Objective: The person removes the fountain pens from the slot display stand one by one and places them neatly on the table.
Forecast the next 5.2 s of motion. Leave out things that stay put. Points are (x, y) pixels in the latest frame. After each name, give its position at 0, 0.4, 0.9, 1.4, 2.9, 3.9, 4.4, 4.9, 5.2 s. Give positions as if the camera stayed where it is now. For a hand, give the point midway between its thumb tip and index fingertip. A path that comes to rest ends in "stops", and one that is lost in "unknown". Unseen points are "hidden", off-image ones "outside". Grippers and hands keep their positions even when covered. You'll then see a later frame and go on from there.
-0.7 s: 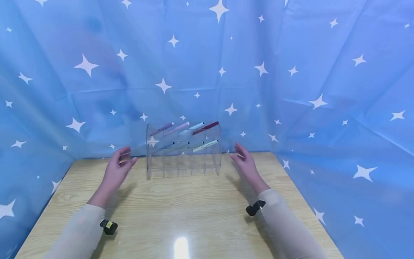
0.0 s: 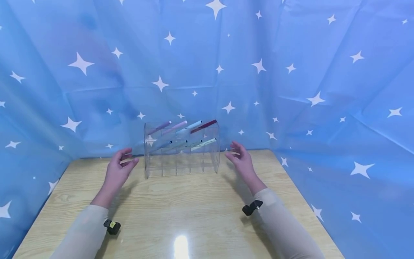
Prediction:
light mint fountain pen: (204, 145) (204, 145) (204, 145) (204, 145) (204, 143) (214, 141) (212, 147) (206, 153) (200, 159)
left hand: (139, 153) (148, 158) (153, 160) stops
right hand: (234, 148) (229, 145) (223, 142) (217, 140) (207, 143) (217, 141) (215, 146) (208, 149) (203, 154)

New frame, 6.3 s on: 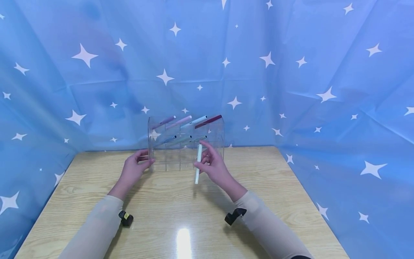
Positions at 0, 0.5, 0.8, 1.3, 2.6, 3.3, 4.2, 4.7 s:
light mint fountain pen: (199, 164) (186, 174) (179, 179) (171, 183) (160, 189) stops
right hand: (202, 152) (188, 163) (180, 168) (172, 172) (161, 179) (161, 181) (169, 174) (186, 161)

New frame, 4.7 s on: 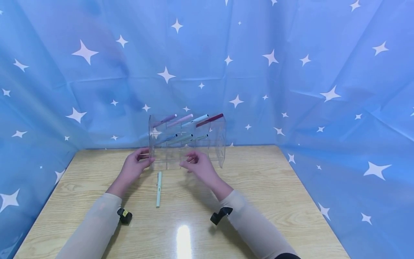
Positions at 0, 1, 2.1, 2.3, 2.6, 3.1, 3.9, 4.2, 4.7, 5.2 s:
pale teal fountain pen: (194, 140) (194, 140) (192, 140) (192, 139) (192, 139) (199, 137) (208, 136) (206, 140) (204, 145) (201, 151)
right hand: (187, 160) (210, 140) (197, 139) (197, 138) (197, 138) (202, 136) (211, 135) (209, 139) (207, 144) (203, 148)

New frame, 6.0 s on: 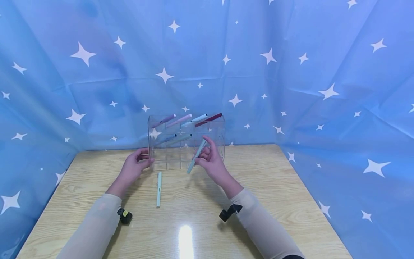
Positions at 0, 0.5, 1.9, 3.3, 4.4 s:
pale teal fountain pen: (197, 157) (195, 158) (172, 184) (165, 189) (162, 189)
right hand: (204, 147) (202, 149) (177, 173) (170, 179) (169, 179)

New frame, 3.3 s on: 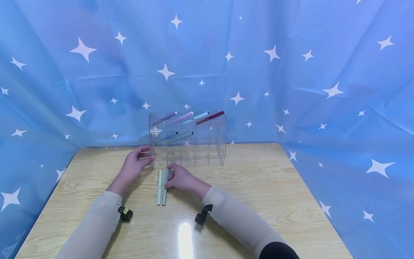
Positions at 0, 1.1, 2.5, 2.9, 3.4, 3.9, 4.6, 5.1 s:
right hand: (171, 177) (170, 177) (191, 148) (196, 137) (191, 135) (185, 137) (182, 136) (182, 136)

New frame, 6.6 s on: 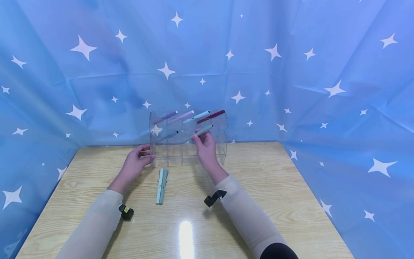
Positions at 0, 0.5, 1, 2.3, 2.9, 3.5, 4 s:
gray-green fountain pen: (199, 134) (197, 138) (193, 145) (184, 165) (178, 177) (172, 183) (170, 184)
right hand: (199, 133) (198, 137) (197, 140) (189, 155) (182, 167) (176, 173) (174, 174)

